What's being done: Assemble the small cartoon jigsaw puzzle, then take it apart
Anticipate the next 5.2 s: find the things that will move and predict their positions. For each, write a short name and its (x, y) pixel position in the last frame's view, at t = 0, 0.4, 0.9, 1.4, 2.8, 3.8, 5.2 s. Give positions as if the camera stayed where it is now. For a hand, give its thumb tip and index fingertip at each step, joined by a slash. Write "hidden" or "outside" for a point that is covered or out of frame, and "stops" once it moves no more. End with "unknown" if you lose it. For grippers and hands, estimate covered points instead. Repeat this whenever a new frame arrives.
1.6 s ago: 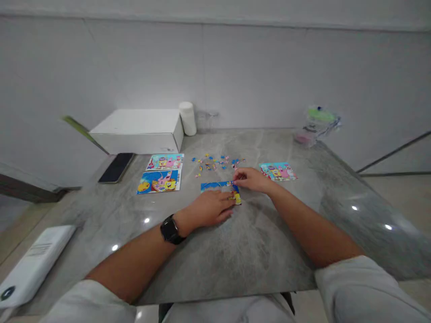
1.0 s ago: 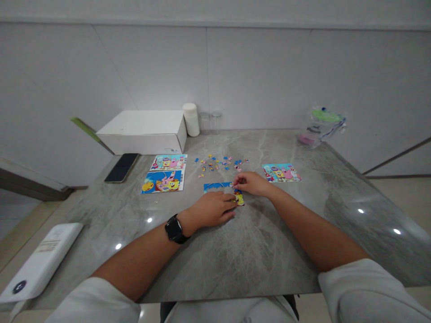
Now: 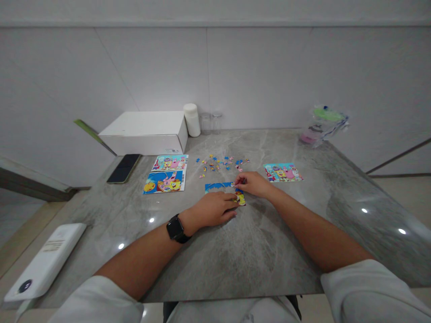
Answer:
pink jigsaw piece: (237, 183) (240, 176) (238, 185) (236, 186) (246, 169) (249, 161) hidden
left hand: (236, 214)/(242, 208) (236, 214)/(242, 208) (236, 214)/(241, 207) (236, 211)/(237, 207) (199, 175)/(200, 174) (200, 176)/(201, 176) (199, 172)/(202, 169)
right hand: (237, 186)/(236, 186) (241, 182)/(240, 182) (238, 189)/(236, 188) (238, 189)/(236, 188) (247, 172)/(244, 170) (252, 162)/(249, 161) (244, 166)/(238, 165)

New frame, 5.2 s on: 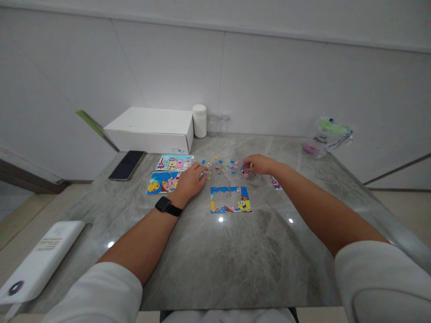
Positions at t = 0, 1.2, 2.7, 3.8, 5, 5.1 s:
blue and pink jigsaw piece: (244, 170) (242, 181) (239, 190) stops
left hand: (205, 175)/(208, 171) (245, 219)/(250, 214) (238, 207)/(238, 197) stops
right hand: (249, 171)/(243, 169) (242, 183)/(241, 183) (241, 192)/(239, 191) stops

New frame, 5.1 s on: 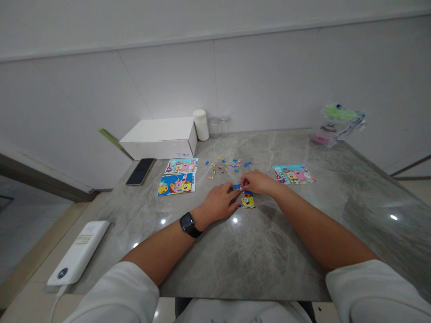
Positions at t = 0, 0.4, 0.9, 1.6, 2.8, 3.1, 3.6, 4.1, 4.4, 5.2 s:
pink jigsaw piece: hidden hidden hidden (253, 171) (249, 176) (252, 178) (256, 180) (257, 180) stops
left hand: (241, 204)/(242, 192) (241, 204)/(242, 192) (241, 204)/(242, 192) (210, 170)/(213, 166) (212, 176)/(216, 172) (212, 176)/(216, 173) (206, 174)/(209, 166) (205, 174)/(207, 165) (202, 175)/(205, 166) (194, 173)/(200, 165)
right hand: (244, 189)/(243, 188) (245, 188)/(243, 187) (245, 189)/(243, 189) (261, 162)/(260, 162) (247, 177)/(248, 176) (253, 178)/(253, 178) (258, 180)/(256, 180) (259, 181)/(259, 181) (261, 182)/(261, 182) (260, 178)/(257, 178)

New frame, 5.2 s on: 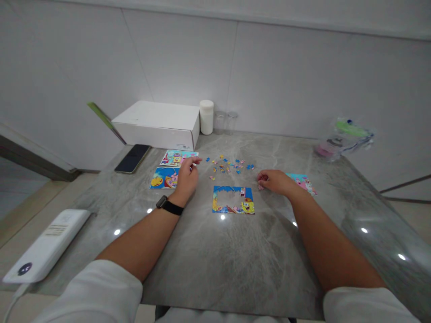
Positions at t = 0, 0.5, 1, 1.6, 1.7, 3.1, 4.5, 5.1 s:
left hand: (194, 168)/(202, 161) (198, 165)/(199, 158) (200, 166)/(202, 160) (202, 167)/(204, 160) (202, 167)/(204, 160) (207, 159)/(208, 157) (216, 154)/(217, 151) (215, 159)/(217, 156)
right hand: (261, 183)/(258, 183) (259, 171)/(256, 167) (259, 172)/(254, 166) (249, 178)/(238, 172) (248, 178)/(238, 174) (252, 177)/(239, 172) (250, 168)/(243, 162) (251, 168)/(244, 161)

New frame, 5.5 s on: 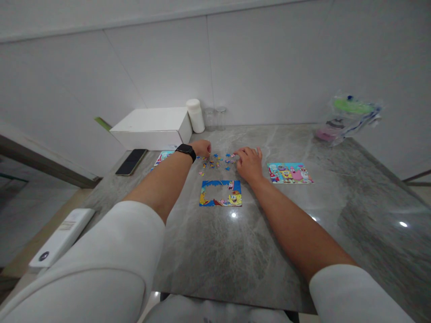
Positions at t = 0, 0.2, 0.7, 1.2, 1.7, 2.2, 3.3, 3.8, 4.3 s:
yellow jigsaw piece: (209, 152) (210, 151) (204, 161) (195, 172) (194, 180) (205, 192) (202, 199) stops
left hand: (208, 157)/(209, 155) (208, 154)/(210, 152) (204, 160)/(208, 159) (199, 169)/(201, 166) (200, 180)/(199, 180) (196, 193)/(197, 188) (204, 203)/(204, 199) (201, 195)/(204, 193) (194, 182)/(198, 183)
right hand: (240, 160)/(234, 155) (241, 160)/(234, 155) (227, 163)/(222, 159) (203, 170)/(206, 171) (200, 179)/(202, 179) (211, 192)/(208, 193) (210, 196)/(206, 198) (218, 177)/(216, 179) (222, 175)/(221, 176)

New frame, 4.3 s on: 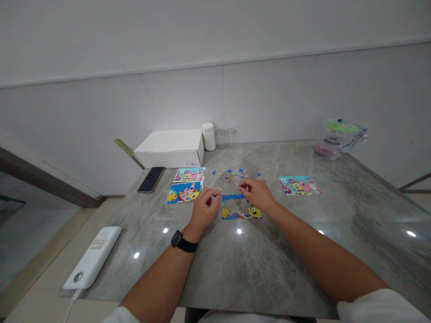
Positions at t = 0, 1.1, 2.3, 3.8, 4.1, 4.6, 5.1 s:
yellow and blue jigsaw piece: (220, 174) (220, 174) (220, 174) (220, 174) (220, 174) (219, 175) (226, 193)
left hand: (218, 196)/(221, 197) (214, 191)/(218, 195) (207, 186)/(211, 188) (204, 185)/(209, 187) (205, 185)/(209, 186) (204, 185)/(209, 187) (224, 196)/(223, 199)
right hand: (240, 189)/(239, 190) (255, 162)/(254, 163) (233, 177)/(228, 175) (229, 177)/(228, 175) (228, 176)/(226, 175) (223, 181)/(221, 179) (229, 194)/(228, 191)

